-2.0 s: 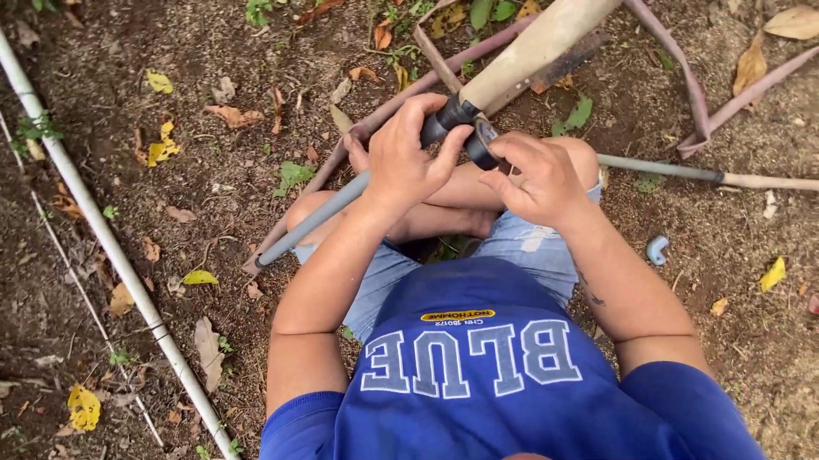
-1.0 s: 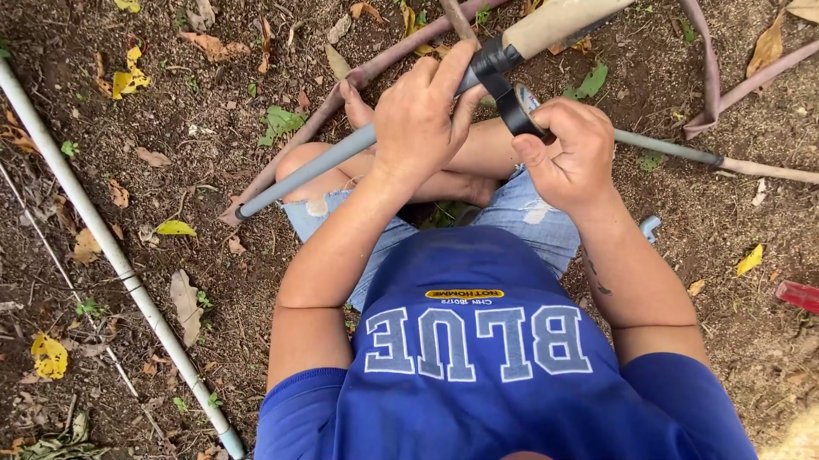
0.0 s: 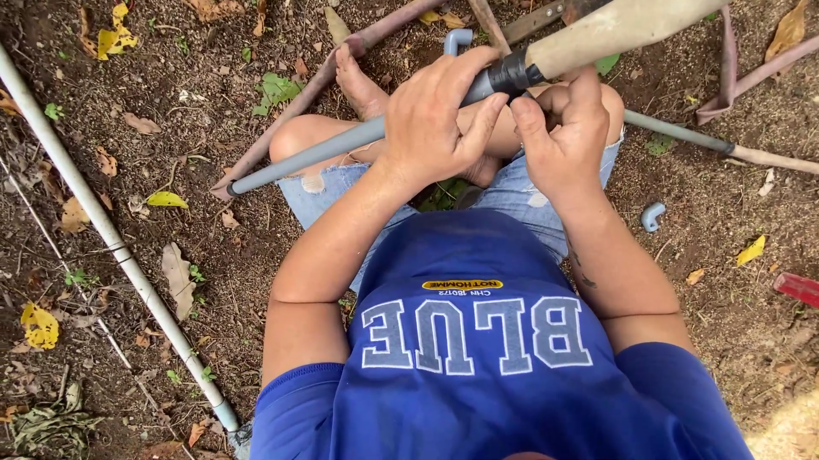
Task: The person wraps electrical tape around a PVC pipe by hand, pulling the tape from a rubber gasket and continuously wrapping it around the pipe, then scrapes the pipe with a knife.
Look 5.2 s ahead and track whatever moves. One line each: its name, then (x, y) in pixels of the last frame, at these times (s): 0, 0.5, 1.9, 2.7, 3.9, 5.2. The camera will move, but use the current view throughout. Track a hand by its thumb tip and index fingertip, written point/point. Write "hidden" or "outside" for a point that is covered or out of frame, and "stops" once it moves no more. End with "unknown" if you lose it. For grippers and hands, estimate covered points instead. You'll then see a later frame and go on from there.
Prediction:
roll of black electrical tape: (527, 102) (532, 101) (510, 100) (511, 104) (512, 106) (513, 113)
left hand: (499, 92)/(491, 49) (503, 94)/(494, 54) (488, 82)/(490, 45) (494, 78)/(482, 43) (492, 92)/(483, 64) (502, 103)/(481, 70)
right hand: (519, 100)/(544, 72) (512, 97)/(514, 89) (501, 123)/(513, 100) (497, 122)/(510, 103) (496, 125)/(512, 104) (487, 124)/(507, 111)

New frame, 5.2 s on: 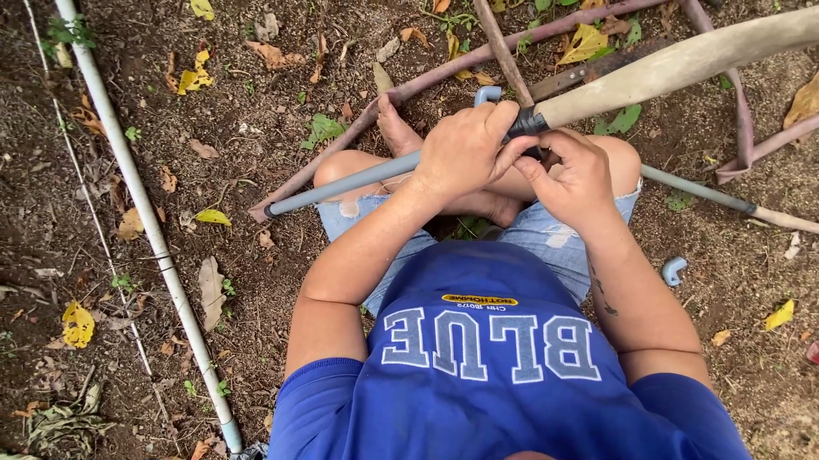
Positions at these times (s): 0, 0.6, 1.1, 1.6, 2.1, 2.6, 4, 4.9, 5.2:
gray PVC pipe joined to beige hose: (522, 124) (518, 123) (516, 114) (516, 116) (521, 118) (510, 124) (505, 133) (509, 201) (515, 214)
roll of black electrical tape: (535, 153) (533, 152) (536, 141) (533, 150) (537, 149) (533, 152) (530, 161) (513, 132) (511, 130)
left hand: (526, 144)/(508, 116) (525, 144)/(507, 118) (515, 136)/(509, 103) (524, 135)/(515, 102) (526, 138)/(513, 107) (515, 138)/(505, 100) (510, 146)/(493, 116) (517, 211)/(501, 183) (528, 231)/(504, 195)
right hand: (511, 161)/(530, 152) (513, 159)/(527, 151) (519, 157)/(528, 149) (514, 160)/(531, 152) (512, 160)/(527, 154) (511, 163)/(528, 142) (515, 170)/(523, 171) (509, 163)/(520, 152) (503, 166)/(521, 135)

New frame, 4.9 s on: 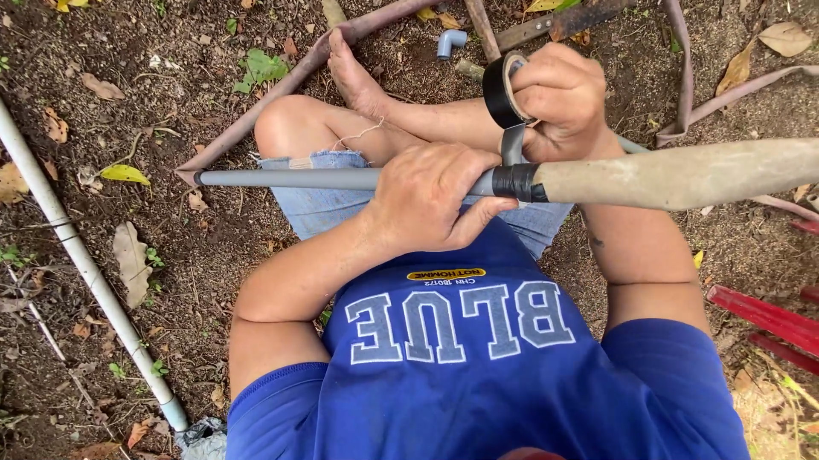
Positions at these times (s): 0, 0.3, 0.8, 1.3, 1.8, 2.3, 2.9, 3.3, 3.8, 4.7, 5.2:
gray PVC pipe joined to beige hose: (505, 181) (512, 198) (527, 187) (523, 176) (519, 139) (513, 115) (520, 105) (521, 116) stops
roll of black electrical tape: (507, 89) (513, 92) (529, 114) (513, 106) (504, 72) (522, 38) (522, 63) (495, 205) (505, 221) (525, 218) (542, 203)
left hand: (513, 193)/(498, 159) (525, 218)/(502, 175) (522, 210)/(516, 140) (503, 144)/(526, 102) (478, 100)/(515, 49) (511, 128)/(503, 69) (528, 121)/(518, 75) (509, 136)/(509, 95) (500, 137)/(506, 113) (503, 131)/(514, 115) (506, 130)/(514, 115)
right hand: (503, 130)/(510, 114) (502, 138)/(522, 98) (537, 99)/(537, 106) (592, 94)/(592, 72) (556, 214)/(557, 179) (519, 85)/(530, 64) (509, 111)/(522, 96) (468, 238)/(488, 226) (480, 250)/(500, 240) (504, 247)/(528, 239) (529, 234)/(547, 226)

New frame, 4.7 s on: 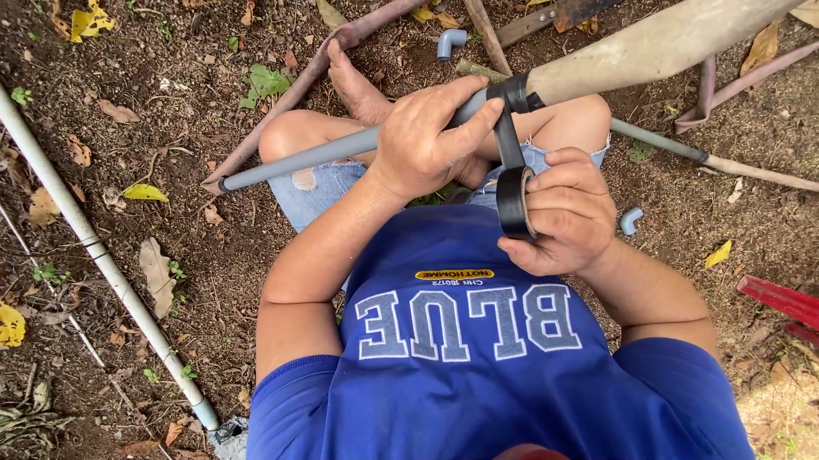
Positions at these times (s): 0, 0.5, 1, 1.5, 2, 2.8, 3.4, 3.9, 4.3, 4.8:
gray PVC pipe joined to beige hose: (504, 95) (505, 100) (510, 87) (507, 115) (503, 137) (516, 164) (511, 154) (512, 125) (512, 111) (511, 113)
roll of black electrical tape: (517, 203) (535, 189) (541, 173) (544, 154) (539, 106) (513, 75) (514, 72) (513, 46) (515, 48) (499, 52)
left hand: (488, 121)/(495, 102) (491, 119)/(495, 102) (495, 104)/(498, 60) (493, 133)/(496, 85) (509, 150)/(483, 122) (518, 176)/(501, 145) (506, 97)/(514, 87) (516, 98)/(514, 73) (500, 83)/(514, 64) (519, 125)/(487, 98)
right hand: (498, 234)/(521, 224) (523, 220)/(542, 212) (526, 208)/(546, 195) (526, 178)/(547, 169) (534, 135)/(537, 110) (546, 60)/(534, 71) (581, 97)/(559, 85) (616, 160)/(601, 115) (515, 97)/(511, 67) (507, 90)/(499, 70)

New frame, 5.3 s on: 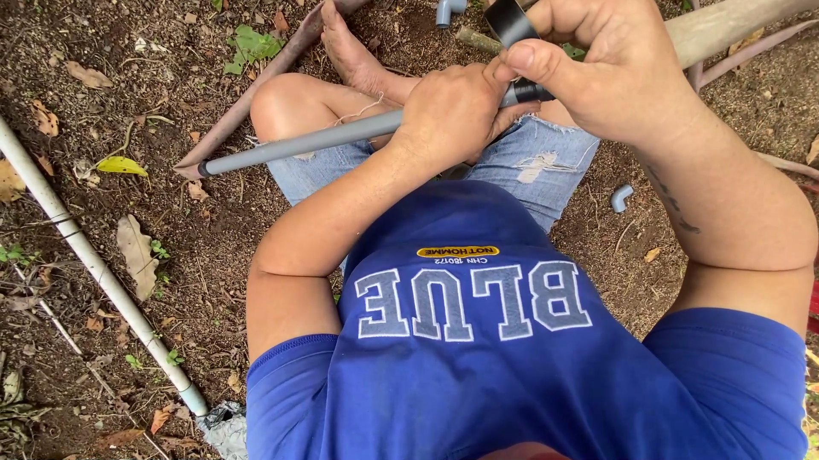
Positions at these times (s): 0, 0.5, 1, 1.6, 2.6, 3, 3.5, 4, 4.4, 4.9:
gray PVC pipe joined to beige hose: (522, 92) (523, 98) (517, 94) (511, 86) (514, 98) (513, 101) (511, 117) (510, 157) (518, 183) (522, 155)
roll of black electrical tape: (511, 22) (524, 157) (524, 191) (532, 182) (539, 167) (539, 165) (538, 154) (539, 103) (540, 86) (548, 53)
left hand: (532, 103)/(497, 69) (507, 109)/(489, 83) (512, 111)/(500, 75) (499, 108)/(507, 60) (525, 121)/(520, 76) (529, 130)/(522, 83) (525, 144)/(522, 99) (529, 180)/(516, 141) (531, 208)/(517, 171) (525, 174)/(517, 135)
right hand: (512, 60)/(506, 53) (499, 198)/(521, 187) (508, 219)/(529, 215) (515, 206)/(535, 203) (521, 193)/(540, 188) (514, 194)/(536, 186) (513, 162)/(533, 156) (532, 121)/(529, 112) (550, 69)/(536, 70) (542, 81)/(539, 67)

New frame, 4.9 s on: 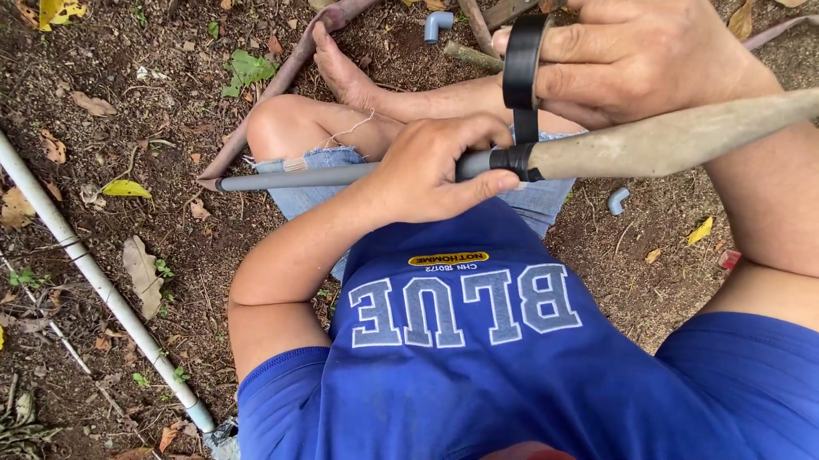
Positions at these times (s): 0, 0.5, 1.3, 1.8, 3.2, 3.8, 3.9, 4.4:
gray PVC pipe joined to beige hose: (505, 162) (501, 148) (506, 101) (516, 109) (507, 87) (497, 104) (493, 109) (493, 133)
roll of black electrical tape: (525, 61) (509, 59) (502, 32) (513, 44) (530, 189) (537, 181) (539, 178) (540, 172)
left hand: (509, 181)/(500, 142) (508, 117)/(519, 83) (482, 122)/(481, 55) (537, 126)/(518, 63) (503, 102)/(502, 48) (498, 124)/(493, 81) (497, 131)/(495, 84) (502, 151)/(500, 101)
right hand: (520, 89)/(517, 75) (524, 111)/(541, 52) (501, 71)/(516, 40) (522, 82)/(516, 73) (511, 218)/(536, 215) (521, 209)/(544, 203) (524, 207)/(546, 199) (527, 205)/(546, 192)

